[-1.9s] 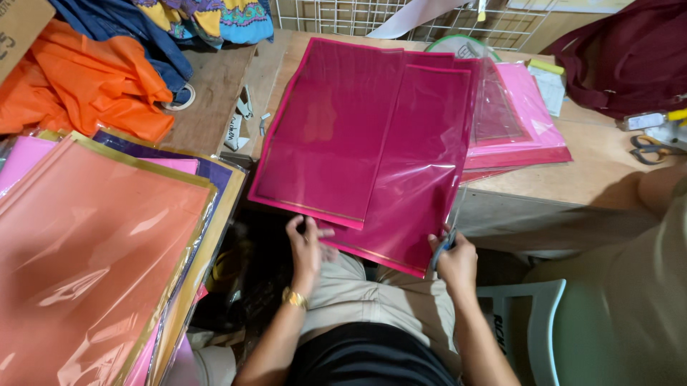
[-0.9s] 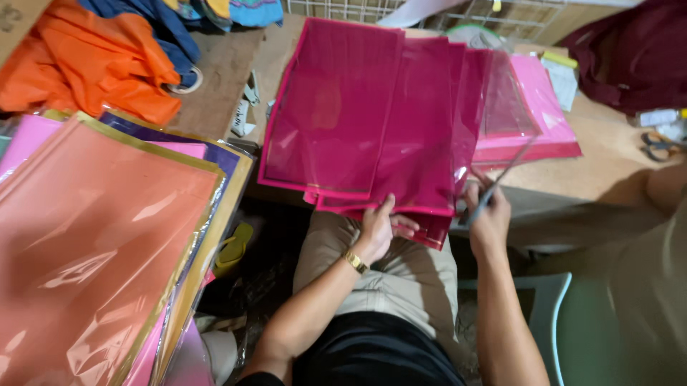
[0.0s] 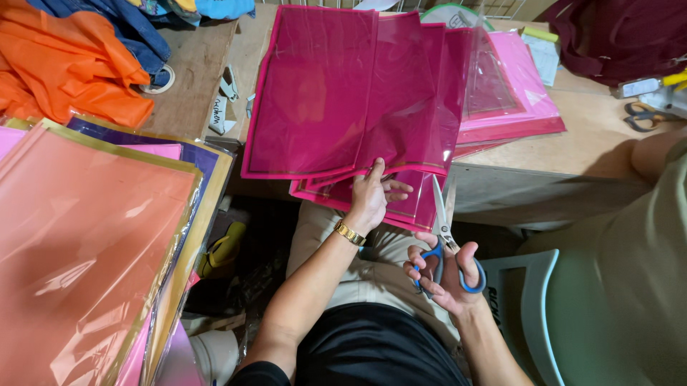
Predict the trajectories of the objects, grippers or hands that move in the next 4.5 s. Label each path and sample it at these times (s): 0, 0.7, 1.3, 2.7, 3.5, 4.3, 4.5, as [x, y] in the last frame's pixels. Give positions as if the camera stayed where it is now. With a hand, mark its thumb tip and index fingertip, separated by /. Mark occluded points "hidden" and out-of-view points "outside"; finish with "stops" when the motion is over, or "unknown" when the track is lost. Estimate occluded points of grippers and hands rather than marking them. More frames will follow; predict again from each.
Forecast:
blue-handled scissors: [445, 242] [452, 220] [434, 208] [421, 115] [477, 190] [401, 40] [357, 72]
magenta wrapping sheet: [401, 105] [397, 115] [386, 122] [383, 138] [389, 196] [383, 105] [329, 78]
left hand: [383, 158]/[385, 169] [386, 185]/[393, 194] [374, 189]/[388, 210] [359, 238]/[368, 258] [379, 293]/[359, 331] [347, 222]/[358, 226] [305, 179]/[300, 178]
right hand: [475, 244]/[418, 236] [480, 215]/[428, 209] [453, 197]/[417, 203] [430, 100]/[408, 120] [470, 173]/[462, 183] [386, 44]/[391, 35] [340, 74]/[348, 87]

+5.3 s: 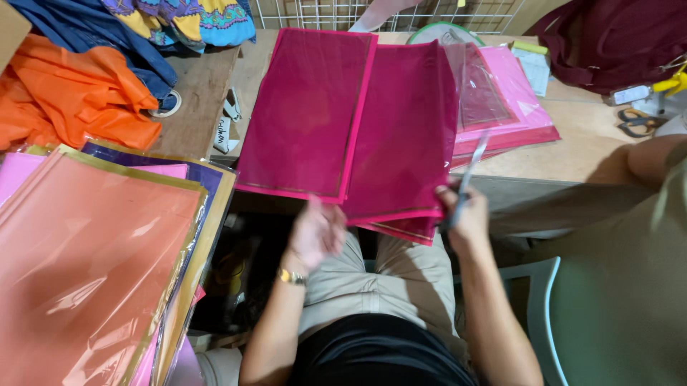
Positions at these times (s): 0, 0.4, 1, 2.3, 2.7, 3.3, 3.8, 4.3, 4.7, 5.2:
blue-handled scissors: [463, 191] [545, 211] [605, 250] [453, 227] [439, 251] [442, 252] [444, 253] [447, 254] [437, 244] [436, 230]
magenta wrapping sheet: [399, 131] [464, 146] [401, 184] [353, 129] [355, 121] [355, 119] [354, 120] [356, 123] [357, 127] [355, 129]
left hand: [300, 196]/[329, 215] [407, 239]/[438, 283] [369, 188]/[375, 181] [362, 186]/[381, 199] [365, 165]/[382, 176] [367, 166]/[384, 177] [370, 170]/[385, 178] [374, 178]/[388, 184] [360, 196]/[367, 203] [363, 203]/[371, 219]
right hand: [435, 187]/[438, 187] [487, 217]/[496, 184] [548, 268]/[558, 239] [441, 219]/[424, 212] [479, 257]/[409, 260] [481, 256]/[417, 259] unknown

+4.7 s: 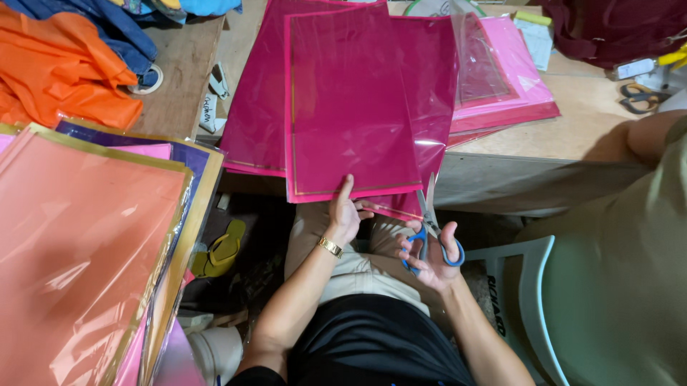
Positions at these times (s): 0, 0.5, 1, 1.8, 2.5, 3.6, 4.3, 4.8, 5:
blue-handled scissors: [430, 225] [430, 212] [423, 208] [400, 194] [395, 131] [442, 207] [557, 192] [441, 204] [425, 200]
magenta wrapping sheet: [349, 104] [348, 106] [336, 111] [310, 113] [311, 126] [280, 88] [238, 96] stops
magenta wrapping sheet: [432, 107] [432, 107] [432, 107] [432, 107] [432, 107] [386, 119] [433, 142] [364, 127] [355, 123]
clear plastic sleeve: hidden hidden hidden hidden hidden hidden [449, 99] [401, 84] [401, 84]
left hand: [353, 176]/[360, 184] [355, 184]/[364, 201] [351, 186]/[356, 210] [336, 188]/[340, 214] [329, 225]/[332, 245] [273, 166]/[291, 190] [389, 196]/[397, 178] [335, 202]/[341, 207] [357, 209]/[378, 232]
right hand: [456, 223]/[407, 223] [456, 212]/[407, 208] [443, 198]/[401, 204] [415, 176]/[386, 194] [405, 116]/[384, 134] [422, 200]/[428, 202] [497, 205]/[506, 188] [420, 202]/[427, 203] [405, 200]/[410, 198]

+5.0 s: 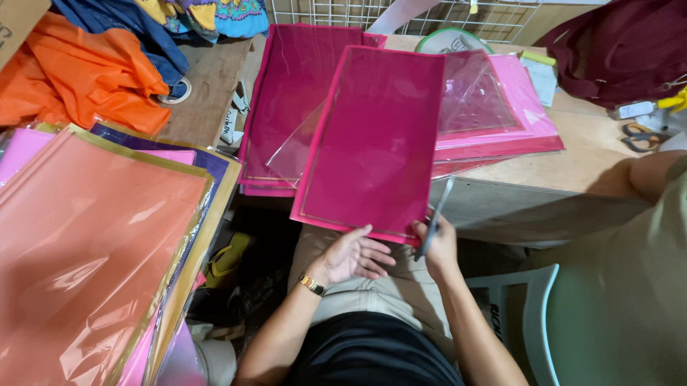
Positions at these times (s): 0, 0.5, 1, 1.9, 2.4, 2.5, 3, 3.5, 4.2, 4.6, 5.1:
blue-handled scissors: [434, 220] [429, 204] [435, 259] [440, 259] [436, 230] [435, 228] [431, 224] [408, 197] [395, 141] [452, 33] [409, 205]
magenta wrapping sheet: [374, 142] [350, 131] [357, 121] [360, 124] [357, 125] [354, 124] [345, 131] [326, 140] [325, 149] [343, 175] [332, 136]
left hand: [367, 224]/[387, 248] [361, 200]/[377, 223] [369, 171]/[375, 171] [371, 173]/[383, 178] [374, 187]/[384, 198] [371, 189]/[383, 204] [368, 199]/[370, 225] [353, 208]/[358, 236] [344, 238]/[348, 269] [346, 275]/[339, 308] [325, 211]/[336, 243]
right hand: [414, 219]/[419, 218] [408, 208]/[408, 207] [470, 268]/[403, 268] [471, 263]/[408, 261] [466, 228]/[411, 228] [462, 225]/[411, 225] [450, 212]/[414, 218] [423, 184]/[398, 200] [405, 121]/[386, 141] [455, 14]/[438, 41] [395, 193]/[398, 199]

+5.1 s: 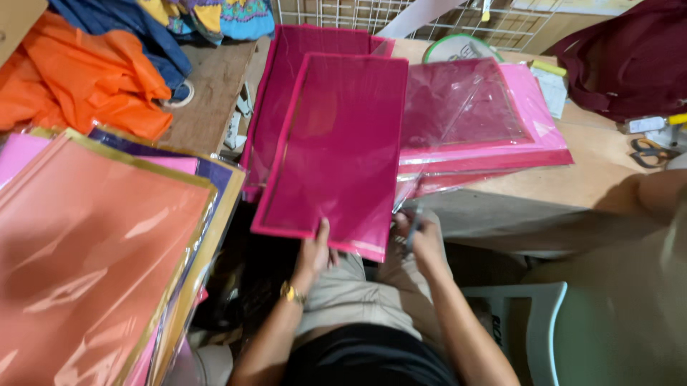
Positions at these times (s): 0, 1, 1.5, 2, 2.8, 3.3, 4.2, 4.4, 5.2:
blue-handled scissors: [414, 220] [498, 202] [466, 172] [477, 161] stops
magenta wrapping sheet: [338, 150] [310, 117] hidden hidden hidden hidden hidden hidden hidden
stack of magenta wrapping sheets: hidden [308, 122] [315, 108] [327, 140] [361, 152] [395, 109] [394, 84] [393, 83] [413, 120]
clear plastic sleeve: [435, 134] [440, 154] [448, 150] [468, 145] [468, 145] [468, 145] [468, 145] [468, 145] hidden
left hand: [328, 223]/[338, 255] [284, 186]/[283, 193] [301, 163]/[289, 159] [325, 201]/[314, 194] [306, 169]/[299, 150] unknown
right hand: [399, 206]/[402, 212] [492, 201]/[500, 199] [454, 198]/[463, 178] [407, 156]/[385, 168] [415, 210]/[416, 201] [474, 99]/[498, 74] [478, 46]/[494, 30] [475, 26]/[495, 8] [520, 65]/[535, 62]

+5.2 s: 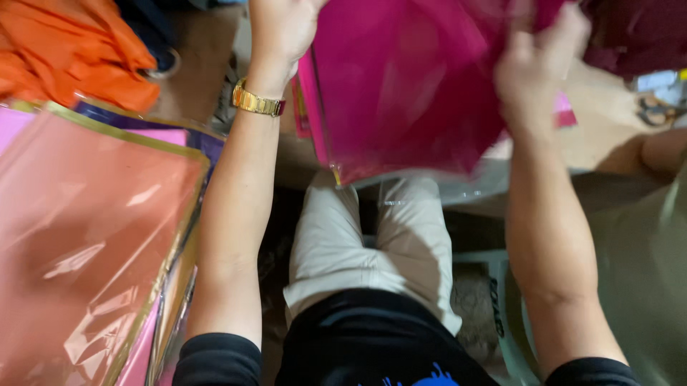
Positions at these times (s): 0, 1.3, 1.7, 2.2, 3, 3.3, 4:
stack of magenta wrapping sheets: [408, 80] [443, 241] [423, 225] [436, 213] [464, 217] [477, 226] [469, 247]
clear plastic sleeve: hidden [431, 64] [423, 12] [362, 66] [378, 92] [367, 77] [370, 75]
right hand: [523, 12]/[539, 8] [465, 213]/[459, 220] [455, 219]/[450, 217] [467, 221]/[465, 223] [481, 204]/[481, 212] [518, 211]/[517, 215] [509, 220]/[504, 223]

